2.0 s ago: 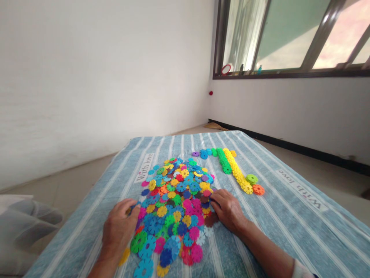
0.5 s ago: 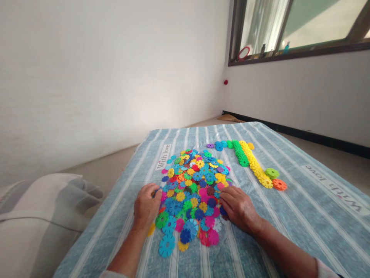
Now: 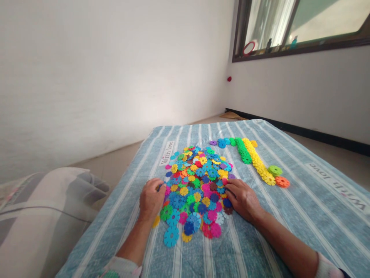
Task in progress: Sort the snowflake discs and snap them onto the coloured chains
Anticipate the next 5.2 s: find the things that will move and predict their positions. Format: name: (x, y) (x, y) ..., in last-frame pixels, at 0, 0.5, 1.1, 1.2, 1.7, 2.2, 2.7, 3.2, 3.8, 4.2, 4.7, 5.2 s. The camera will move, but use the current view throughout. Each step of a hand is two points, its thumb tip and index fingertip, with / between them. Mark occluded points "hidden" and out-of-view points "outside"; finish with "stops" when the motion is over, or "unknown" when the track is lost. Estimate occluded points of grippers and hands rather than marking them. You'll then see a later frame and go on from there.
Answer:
dark blue snowflake disc: (188, 228) (188, 228) (188, 228) (188, 228) (188, 228) (188, 228) (188, 228) (188, 228) (189, 224) (188, 222) (191, 213) (193, 204)
left hand: (164, 185)/(164, 184) (164, 184)/(164, 184) (163, 185)/(164, 184) (163, 185)/(164, 185) (163, 186)/(165, 185) (164, 186)/(165, 185) (170, 185)/(171, 185) (188, 220)/(181, 220) (186, 232)/(183, 228) (185, 231)/(183, 225) (191, 228)/(185, 229) (194, 206)/(191, 212)
right hand: (227, 190)/(224, 192) (228, 191)/(226, 189) (225, 201)/(226, 207) (225, 201)/(226, 205) (226, 197)/(230, 202) (226, 195)/(226, 202) (226, 194)/(222, 196) (217, 196)/(214, 201) (218, 200)/(215, 199) (216, 200)/(215, 202) (216, 200)/(212, 199) (217, 200)/(212, 197)

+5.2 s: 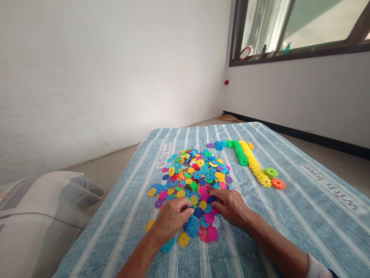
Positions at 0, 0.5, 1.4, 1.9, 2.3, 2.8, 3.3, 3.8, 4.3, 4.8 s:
dark blue snowflake disc: (212, 199) (212, 200) (214, 203) (204, 207) (204, 205) (201, 205) (203, 205) (190, 196) (161, 175) (161, 174)
left hand: (191, 210)/(188, 216) (192, 208)/(191, 212) (194, 208)/(199, 204) (201, 210)/(207, 204) (201, 211)/(209, 208) (200, 209)/(200, 198) (202, 210)/(202, 207) (187, 198)/(189, 195) (158, 176)/(161, 173) (157, 175)/(159, 173)
right hand: (214, 203)/(209, 200) (214, 204)/(213, 204) (216, 206)/(219, 207) (203, 208)/(209, 208) (205, 209)/(205, 210) (206, 208)/(203, 210) (207, 209)/(203, 211) (211, 199)/(208, 201) (222, 188)/(220, 190) (234, 178)/(232, 180)

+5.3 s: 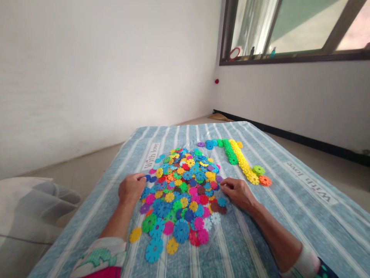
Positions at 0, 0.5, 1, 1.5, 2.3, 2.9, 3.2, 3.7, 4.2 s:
light blue snowflake disc: (222, 202) (222, 202) (220, 194) (208, 185) (208, 187) (206, 188) (204, 188) (217, 153) (213, 144)
right hand: (223, 187)/(220, 189) (225, 205)/(221, 201) (222, 198)/(222, 197) (209, 189)/(207, 185) (210, 190)/(211, 187) (212, 191)/(214, 190) (211, 192)/(210, 190) (219, 154)/(217, 152) (219, 145)/(214, 144)

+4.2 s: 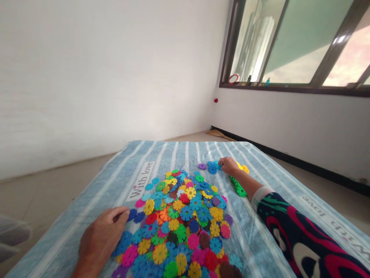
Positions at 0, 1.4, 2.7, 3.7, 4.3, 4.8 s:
left hand: (124, 210)/(128, 212) (128, 209)/(130, 210) (130, 213)/(133, 210) (132, 212)/(134, 210) stops
right hand: (224, 168)/(218, 166) (235, 230)/(231, 235) (239, 238)/(234, 240) (240, 241)/(237, 245) outside outside

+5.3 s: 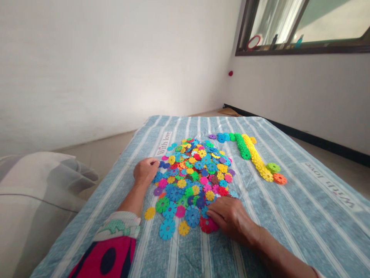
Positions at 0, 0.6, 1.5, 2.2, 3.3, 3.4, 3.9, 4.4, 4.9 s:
light blue snowflake disc: (205, 212) (207, 214) (211, 206) (226, 136) stops
right hand: (208, 211)/(213, 221) (205, 221)/(214, 220) (219, 211)/(218, 214) (229, 139)/(228, 139) (228, 140)/(227, 137) (228, 140)/(227, 137) (225, 163)/(225, 165) (205, 193)/(207, 200) (191, 196)/(193, 197)

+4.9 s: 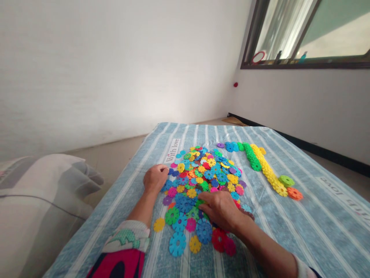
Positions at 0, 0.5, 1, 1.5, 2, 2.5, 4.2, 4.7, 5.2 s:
green snowflake disc: (208, 212) (208, 212) (208, 212) (209, 215) (209, 214) (222, 191) (240, 145) stops
right hand: (202, 206)/(203, 208) (213, 206)/(215, 210) (216, 216)/(218, 218) (213, 221)/(207, 216) (212, 216)/(212, 216) (223, 194)/(225, 194) (240, 145)/(242, 142) (235, 177)/(234, 179) (235, 196)/(232, 196)

